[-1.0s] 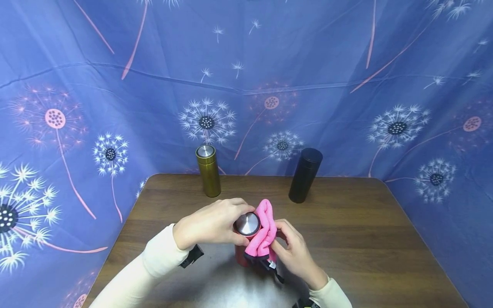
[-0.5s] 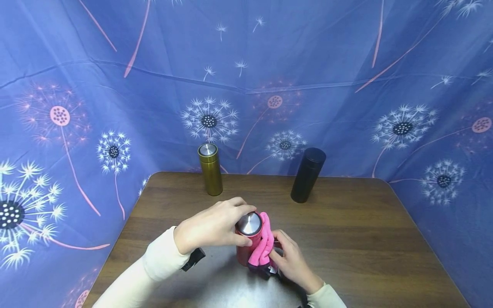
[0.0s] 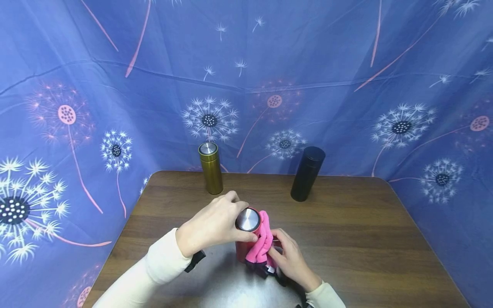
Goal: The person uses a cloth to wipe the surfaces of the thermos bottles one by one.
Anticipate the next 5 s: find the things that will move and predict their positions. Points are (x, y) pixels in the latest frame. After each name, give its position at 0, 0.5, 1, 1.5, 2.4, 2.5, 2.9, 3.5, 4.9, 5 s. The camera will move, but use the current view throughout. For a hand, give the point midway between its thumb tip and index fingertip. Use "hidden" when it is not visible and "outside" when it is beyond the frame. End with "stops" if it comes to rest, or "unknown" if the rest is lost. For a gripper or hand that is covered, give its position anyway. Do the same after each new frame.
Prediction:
pink cloth with black trim: (262, 243) (262, 233) (263, 229) (261, 237) (261, 237) (262, 235) (263, 227) (264, 228) (260, 238) (260, 236)
right hand: (269, 244) (271, 234) (272, 230) (267, 238) (269, 238) (270, 236) (274, 230) (272, 231) (267, 239) (268, 237)

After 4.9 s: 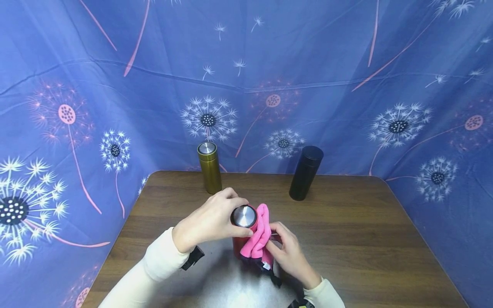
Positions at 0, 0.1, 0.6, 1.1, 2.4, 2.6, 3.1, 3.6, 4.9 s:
pink cloth with black trim: (260, 237) (260, 235) (260, 226) (259, 228) (257, 241) (258, 235) (257, 221) (246, 221) (238, 217)
left hand: (254, 223) (254, 223) (252, 223) (253, 221) (249, 221) (248, 220) (248, 225) (247, 228) (244, 226)
right hand: (267, 238) (268, 236) (269, 228) (267, 230) (263, 242) (266, 236) (267, 222) (256, 223) (245, 209)

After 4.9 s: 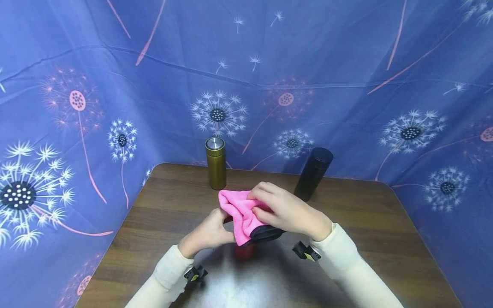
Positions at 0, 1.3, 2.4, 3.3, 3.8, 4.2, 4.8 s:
red thermos bottle: (245, 245) hidden (244, 227) (238, 207) (241, 198) stops
pink cloth with black trim: (246, 216) (243, 220) (286, 221) (302, 220) (302, 219) (295, 224) (288, 225)
left hand: (251, 225) (248, 230) (245, 218) (214, 193) (212, 185) stops
right hand: (254, 208) (251, 227) (297, 218) (317, 219) (311, 222) (303, 225) (302, 224)

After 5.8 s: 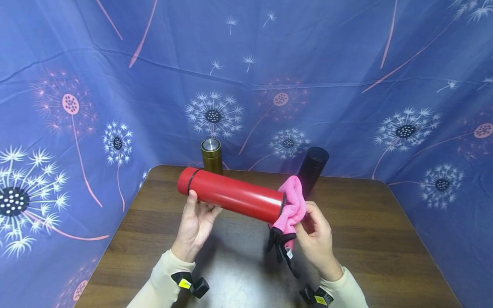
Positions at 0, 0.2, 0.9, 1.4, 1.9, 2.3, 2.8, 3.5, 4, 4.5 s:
red thermos bottle: (232, 195) (230, 195) (231, 199) (229, 199) (234, 169) (257, 156) (259, 165) (259, 168) stops
pink cloth with black trim: (289, 216) (286, 220) (283, 223) (291, 217) (304, 228) (307, 233) (307, 239) stops
left hand: (203, 187) (202, 187) (204, 192) (201, 191) (215, 164) (255, 145) (264, 152) (264, 157) (259, 163) (255, 184)
right hand: (297, 215) (294, 218) (295, 220) (302, 215) (318, 227) (323, 234) (322, 241) stops

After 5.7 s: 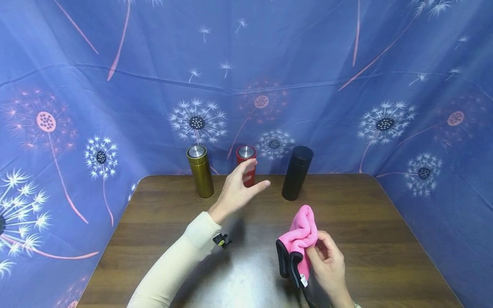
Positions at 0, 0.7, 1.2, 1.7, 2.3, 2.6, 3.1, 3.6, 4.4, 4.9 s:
black thermos bottle: (297, 173) (297, 173) (297, 173) (284, 190) (246, 231) (241, 236) stops
pink cloth with black trim: (298, 241) (316, 246) (322, 247) (319, 245) (301, 238) (289, 237) (264, 230) (258, 227) (256, 241) (256, 227)
left hand: (266, 172) (300, 157) (304, 159) (291, 177) (250, 222) (245, 228) (243, 229) (246, 225) stops
right hand: (313, 243) (331, 250) (337, 251) (333, 249) (316, 241) (303, 239) (276, 228) (269, 226) (263, 241) (263, 228)

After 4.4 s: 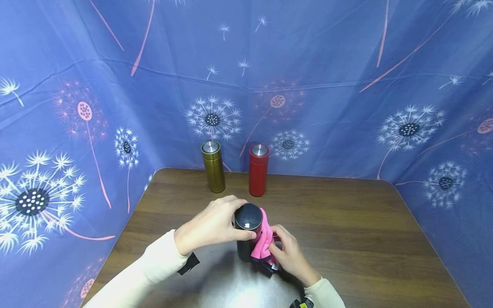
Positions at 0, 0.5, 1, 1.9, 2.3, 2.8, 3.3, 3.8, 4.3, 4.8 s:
pink cloth with black trim: (263, 240) (264, 227) (263, 222) (260, 234) (257, 237) (258, 231) (260, 221) (260, 221) (259, 231) (258, 236)
right hand: (270, 241) (271, 229) (272, 222) (266, 234) (264, 237) (265, 232) (268, 224) (267, 224) (265, 233) (264, 236)

